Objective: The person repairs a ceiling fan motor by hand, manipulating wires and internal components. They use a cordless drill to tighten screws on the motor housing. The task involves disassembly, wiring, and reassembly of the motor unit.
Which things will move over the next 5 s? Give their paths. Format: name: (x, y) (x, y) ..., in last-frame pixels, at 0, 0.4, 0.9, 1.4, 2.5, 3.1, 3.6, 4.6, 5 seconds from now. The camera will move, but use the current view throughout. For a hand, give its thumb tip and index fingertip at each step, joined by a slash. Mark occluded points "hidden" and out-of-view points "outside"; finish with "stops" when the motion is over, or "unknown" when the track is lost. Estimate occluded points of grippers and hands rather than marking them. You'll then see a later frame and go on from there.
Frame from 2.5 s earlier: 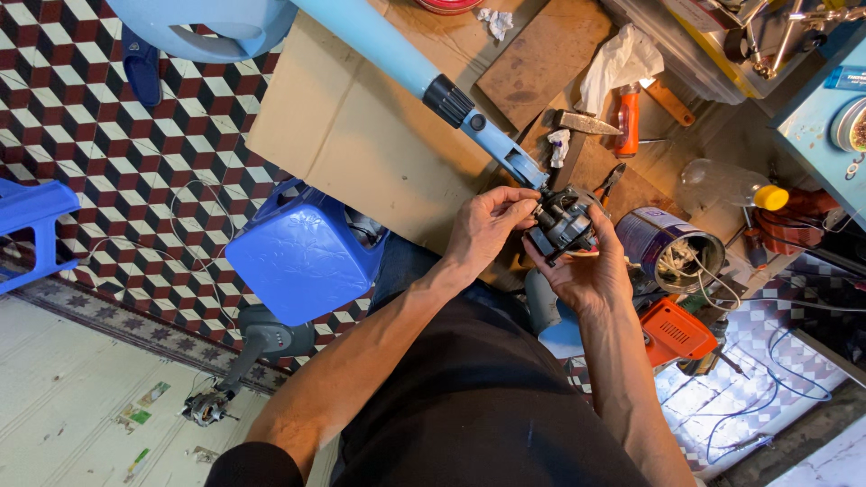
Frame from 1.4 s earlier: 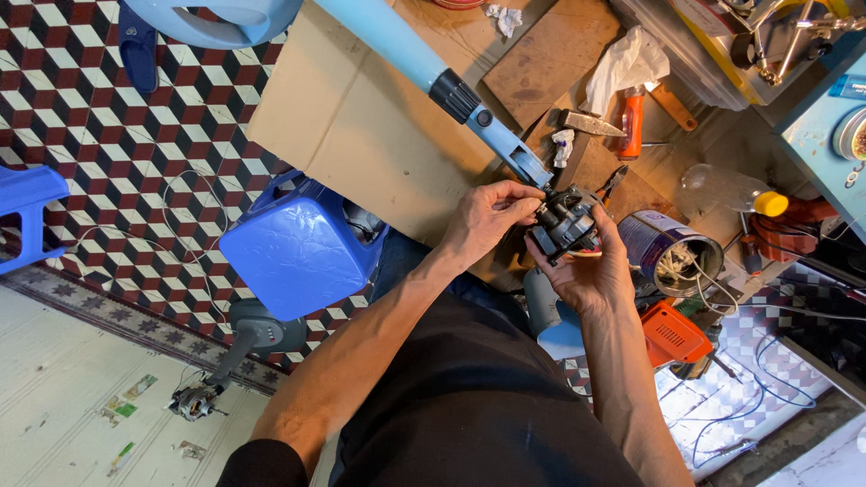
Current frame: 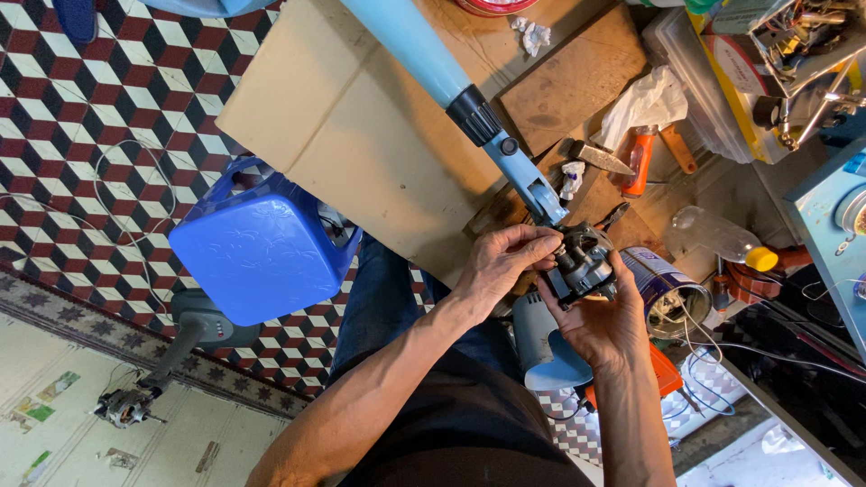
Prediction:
black and metal fan motor: (582, 264) (572, 271) (568, 274) (560, 273) (565, 271) (565, 267) (568, 260) (587, 264) (577, 263)
left hand: (550, 243)/(557, 239) (542, 252)/(551, 238) (540, 248)/(538, 224) (534, 249)/(536, 219) (526, 243)/(531, 233) (527, 240)/(528, 234) (538, 222)/(539, 219) (593, 173)/(603, 169) (614, 170)/(599, 160)
right hand: (617, 255)/(577, 251) (612, 263)/(574, 251) (608, 268)/(575, 251) (603, 267)/(572, 251) (613, 267)/(581, 249) (607, 267)/(578, 249) (611, 261)/(578, 245) (628, 260)/(590, 248) (610, 264)/(577, 247)

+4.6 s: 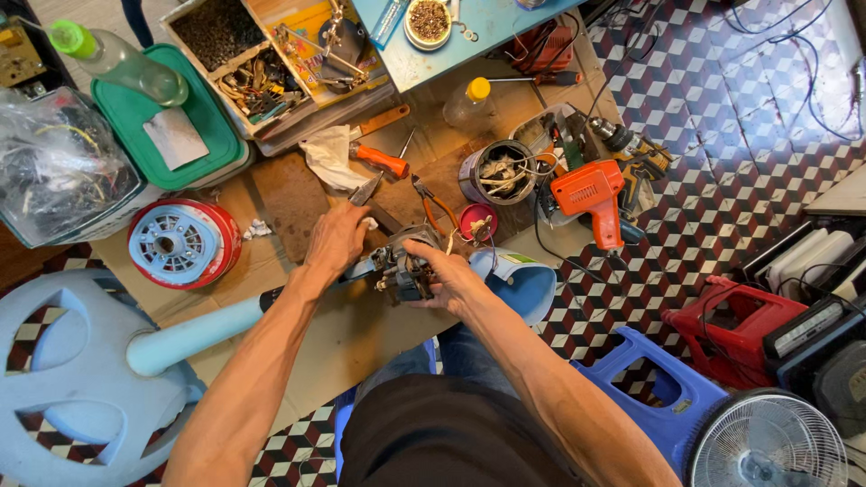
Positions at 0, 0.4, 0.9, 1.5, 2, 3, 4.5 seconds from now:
black and metal fan motor: (410, 266) (413, 269) (413, 269) (424, 256) (424, 241) (437, 247) (430, 279)
yellow and black cordless drill: (640, 153) (640, 153) (640, 153) (640, 153) (640, 153) (668, 165) (101, 486)
left hand: (364, 225)/(366, 214) (356, 220)/(353, 221) (361, 227)/(360, 214) (390, 215)/(375, 191) (676, 225)/(656, 204) (676, 206)/(637, 152) outside/(173, 448)
right hand: (408, 242)/(407, 253) (413, 252)/(409, 258) (417, 250)/(411, 256) (430, 249)/(422, 253) (426, 233)/(427, 241) (445, 229)/(439, 242) (434, 251)/(427, 265)

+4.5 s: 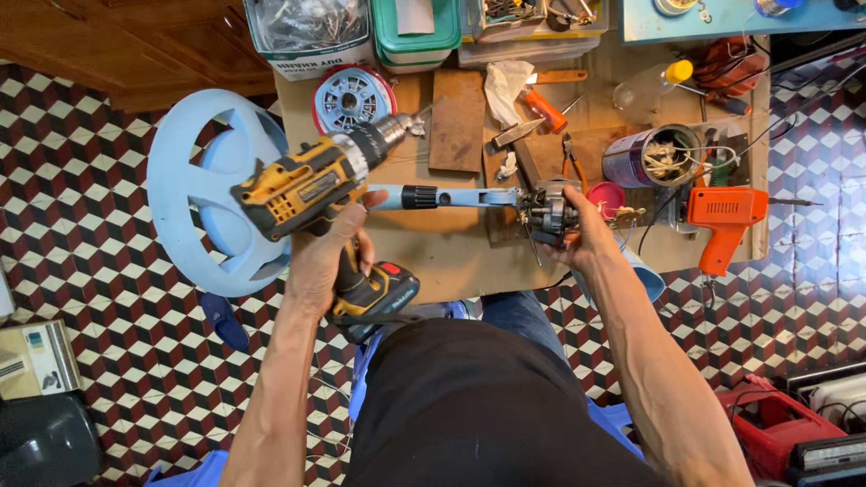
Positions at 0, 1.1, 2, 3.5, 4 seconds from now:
black and metal fan motor: (548, 214) (565, 192) (568, 192) (573, 184) (573, 184)
yellow and black cordless drill: (311, 189) (418, 198) (412, 220) (424, 232) (419, 234)
left hand: (357, 212)/(361, 194) (441, 203)/(451, 211) (427, 227)/(443, 232) (425, 231)/(454, 242) (421, 232)/(450, 243)
right hand: (566, 187)/(549, 202) (568, 161)/(559, 181) (575, 160)/(565, 171) stops

